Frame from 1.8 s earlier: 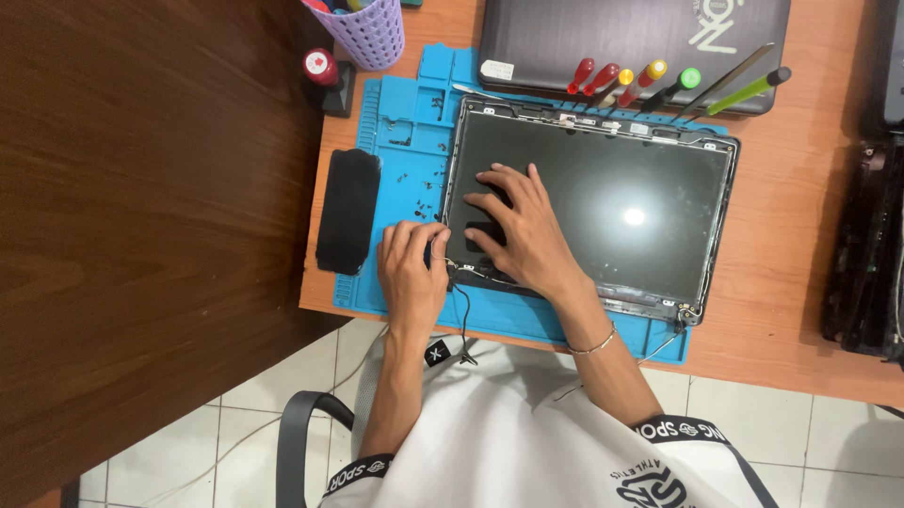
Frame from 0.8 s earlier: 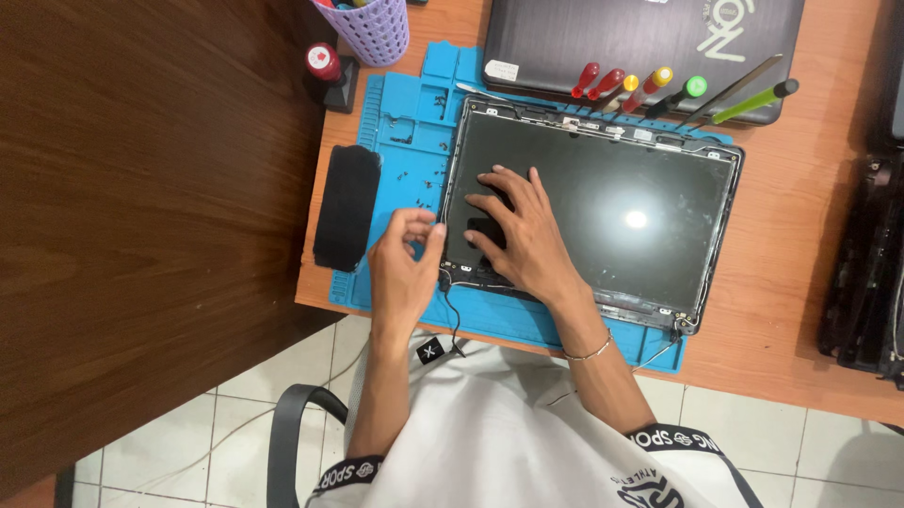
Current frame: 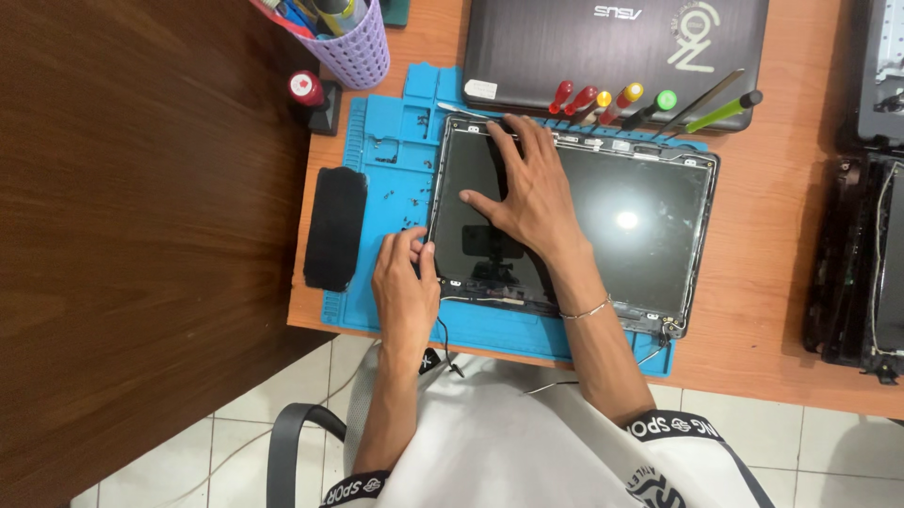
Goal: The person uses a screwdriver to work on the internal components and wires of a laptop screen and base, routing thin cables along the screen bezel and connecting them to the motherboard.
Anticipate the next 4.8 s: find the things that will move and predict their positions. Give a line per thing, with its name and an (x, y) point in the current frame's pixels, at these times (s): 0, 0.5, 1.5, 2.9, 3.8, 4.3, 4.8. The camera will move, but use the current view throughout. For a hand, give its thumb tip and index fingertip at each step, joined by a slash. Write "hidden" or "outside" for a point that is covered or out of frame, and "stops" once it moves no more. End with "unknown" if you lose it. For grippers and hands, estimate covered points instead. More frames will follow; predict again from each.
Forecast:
left hand: (430, 246)/(424, 232) (431, 247)/(425, 232) (425, 255)/(420, 239) (444, 219)/(441, 221) (438, 201)/(428, 206) (448, 195)/(438, 200) (446, 181)/(438, 183)
right hand: (463, 198)/(494, 123) (463, 202)/(494, 123) (463, 212)/(496, 120) (470, 212)/(495, 142) stops

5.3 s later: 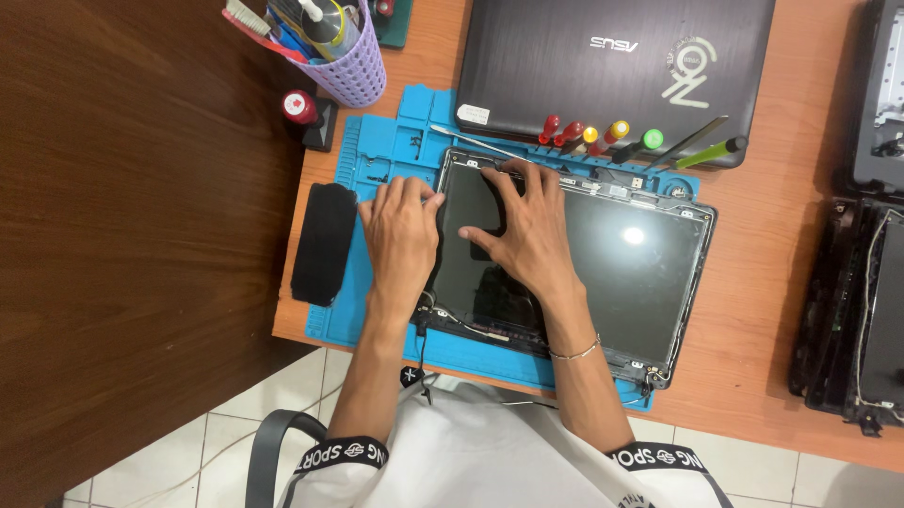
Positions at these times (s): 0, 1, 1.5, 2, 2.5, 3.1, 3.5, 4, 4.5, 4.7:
left hand: (439, 195)/(429, 200) (434, 184)/(428, 188) (439, 168)/(431, 172) (450, 158)/(441, 160) (454, 155)/(448, 154) (455, 160)/(451, 157) (455, 159)/(453, 160) (477, 157)/(468, 153) (485, 155)/(482, 156) (492, 157)/(492, 157)
right hand: (462, 239)/(487, 170) (463, 238)/(489, 170) (464, 237)/(490, 170) (469, 238)/(494, 169) (476, 231)/(504, 166) (487, 218)/(515, 169) (489, 216)/(515, 169) stops

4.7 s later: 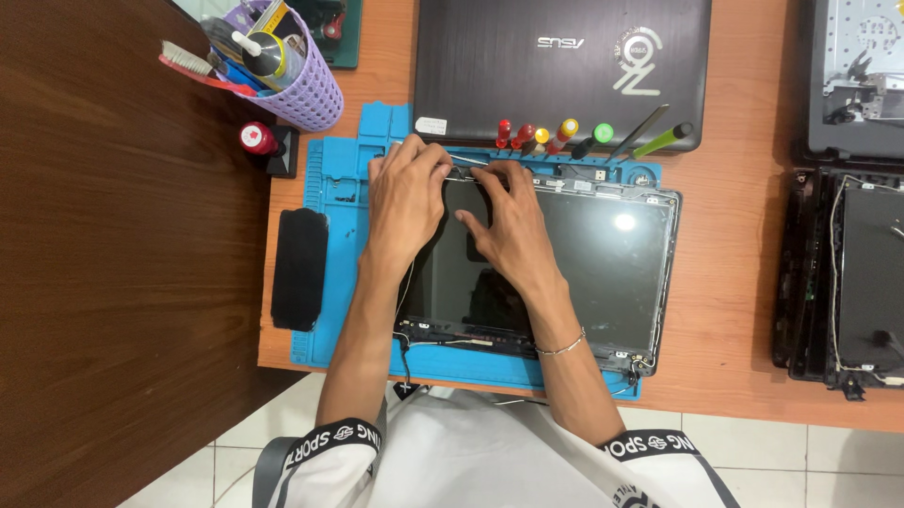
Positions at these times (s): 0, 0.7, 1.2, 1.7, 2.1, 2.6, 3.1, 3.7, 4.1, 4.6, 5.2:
thin grey display cable with black end: (397, 322) (399, 322) (404, 326) (403, 324) (405, 323) (403, 321) (399, 322) (404, 334) (406, 335) (409, 338) (422, 347)
left hand: (446, 166)/(447, 166) (444, 160)/(449, 159) (457, 161)/(457, 163) (454, 164)/(452, 167) (458, 164)/(458, 167) (462, 164)/(460, 165) (459, 167)/(456, 167) (460, 176)/(457, 178) (463, 172)/(459, 175) (474, 182)/(469, 181) (492, 181)/(490, 181)
right hand: (458, 219)/(474, 172) (461, 216)/(477, 171) (464, 217)/(480, 171) (464, 217)/(480, 171) (466, 216)/(480, 171) (465, 218)/(479, 171) (470, 214)/(484, 171) (491, 205)/(499, 176) (491, 206)/(498, 179) (501, 201)/(509, 174) (522, 204)/(535, 179)

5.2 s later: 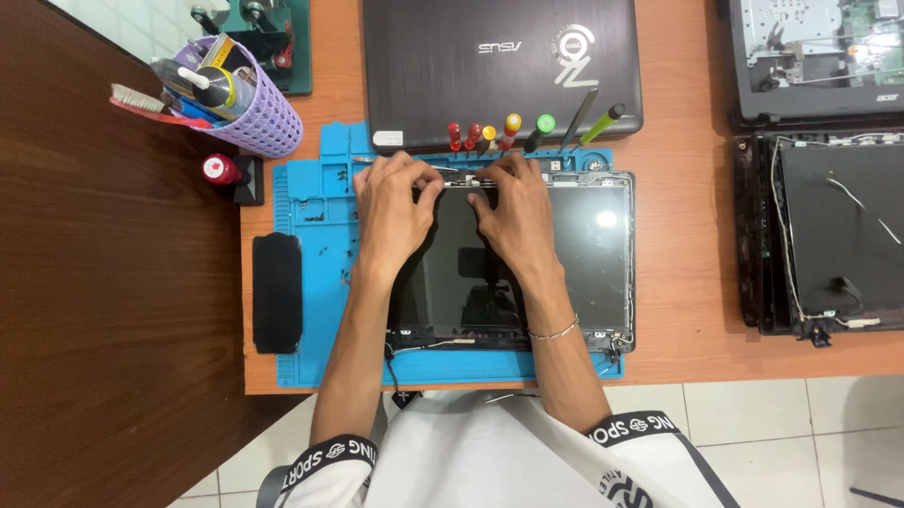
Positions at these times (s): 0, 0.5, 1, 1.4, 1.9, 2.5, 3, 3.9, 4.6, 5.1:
laptop screen assembly: (510, 260) (508, 260) (512, 264) (514, 262) (514, 261) (522, 261) stops
thin white antenna wire: (630, 334) (630, 334) (630, 334) (630, 334) (637, 342) (641, 351) (636, 350) (636, 350) stops
thin grey display cable with black end: (388, 346) (403, 349) (424, 355) stops
left hand: (439, 182)/(438, 182) (445, 172)/(441, 176) (449, 177)/(442, 161) (475, 211)/(472, 201) (613, 396)/(603, 370) (620, 375)/(619, 370) (604, 361)/(603, 358) (627, 343)/(630, 339) (626, 365)/(625, 358) (633, 356)/(632, 353)
right hand: (472, 200)/(480, 174) (483, 211)/(492, 179) (529, 222)/(541, 190) (598, 280)/(584, 263) (642, 350)/(641, 329) (646, 360)/(646, 345) (640, 361)/(643, 347) (640, 363)/(644, 352) (648, 362)/(650, 350) (651, 362)/(651, 349)

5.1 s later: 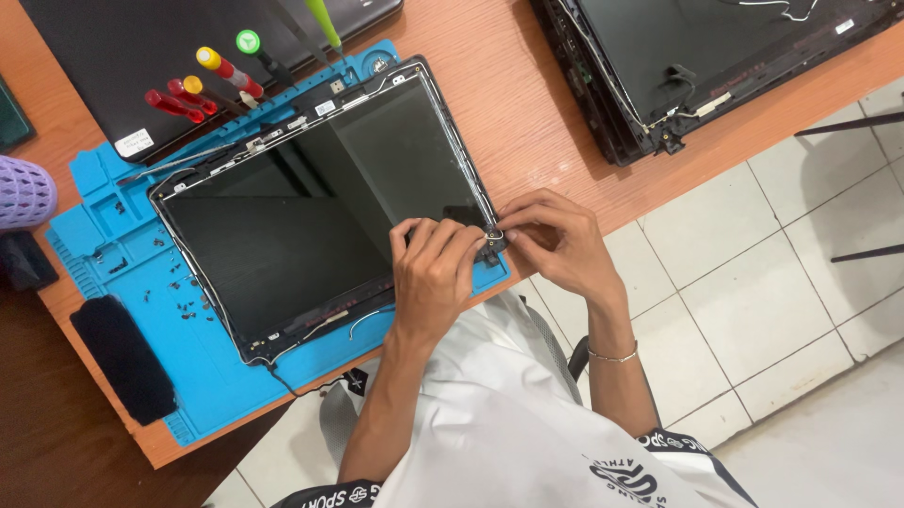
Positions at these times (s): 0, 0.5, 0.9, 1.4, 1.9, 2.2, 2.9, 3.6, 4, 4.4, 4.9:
laptop screen assembly: (328, 209) (331, 207) (332, 206) (332, 207) (330, 208) (329, 210) (323, 216) (314, 213) (309, 210) (302, 211) (300, 217)
thin white antenna wire: (493, 237) (495, 237) (496, 236) (497, 237) (496, 232) (498, 235) (496, 238) (486, 231) (470, 231) (457, 221) (440, 213)
left hand: (482, 240)/(479, 237) (482, 242)/(483, 237) (482, 245)/(484, 238) (478, 241)/(486, 238) (481, 242)/(486, 233) (477, 244)/(486, 233) (483, 249)/(483, 240) (485, 242)/(482, 235) (463, 238)/(461, 232) (439, 232)/(440, 226) (417, 226)/(416, 225)
right hand: (511, 235)/(502, 223) (510, 235)/(503, 222) (509, 237)/(505, 223) (508, 236)/(503, 224) (507, 236)/(503, 223) (506, 236)/(504, 223) (510, 233)/(503, 222) (499, 231)/(493, 218) (489, 226)/(484, 212) (475, 217)/(470, 198) (465, 212)/(463, 191)

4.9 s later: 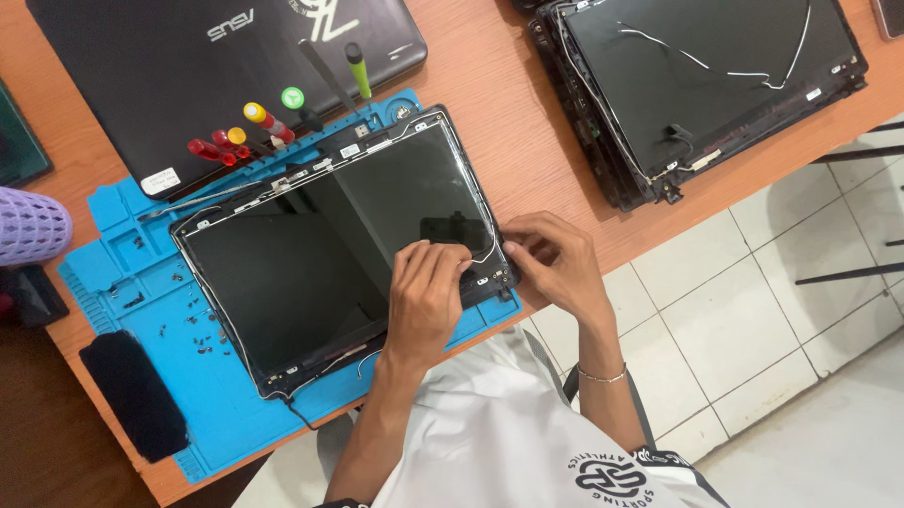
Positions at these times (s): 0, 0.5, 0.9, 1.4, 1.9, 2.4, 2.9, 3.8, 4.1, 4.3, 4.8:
laptop screen assembly: (347, 251) (343, 254) (336, 253) stops
thin white antenna wire: (493, 250) (477, 244) (470, 240) (454, 234) (451, 232) (449, 229) (445, 227) (435, 226) (435, 229) (448, 242) (478, 259)
left hand: (465, 261)/(466, 261) (444, 263)/(445, 260) (443, 261)/(448, 256) (428, 257)/(430, 256) (426, 259)/(427, 261) (421, 257)/(421, 262) (418, 258)/(417, 261) (392, 259)/(394, 261) (393, 258)/(395, 257) (409, 255)/(411, 250) (427, 199)/(439, 208)
right hand: (505, 246)/(504, 227) (488, 235)/(491, 215) (484, 232)/(483, 210) (474, 213)/(475, 194) (468, 203)/(467, 185) (467, 198)/(466, 181) (461, 188)/(460, 172) (452, 181)/(451, 155) (441, 164)/(441, 138) (437, 155)/(437, 135) (440, 145)/(444, 131)

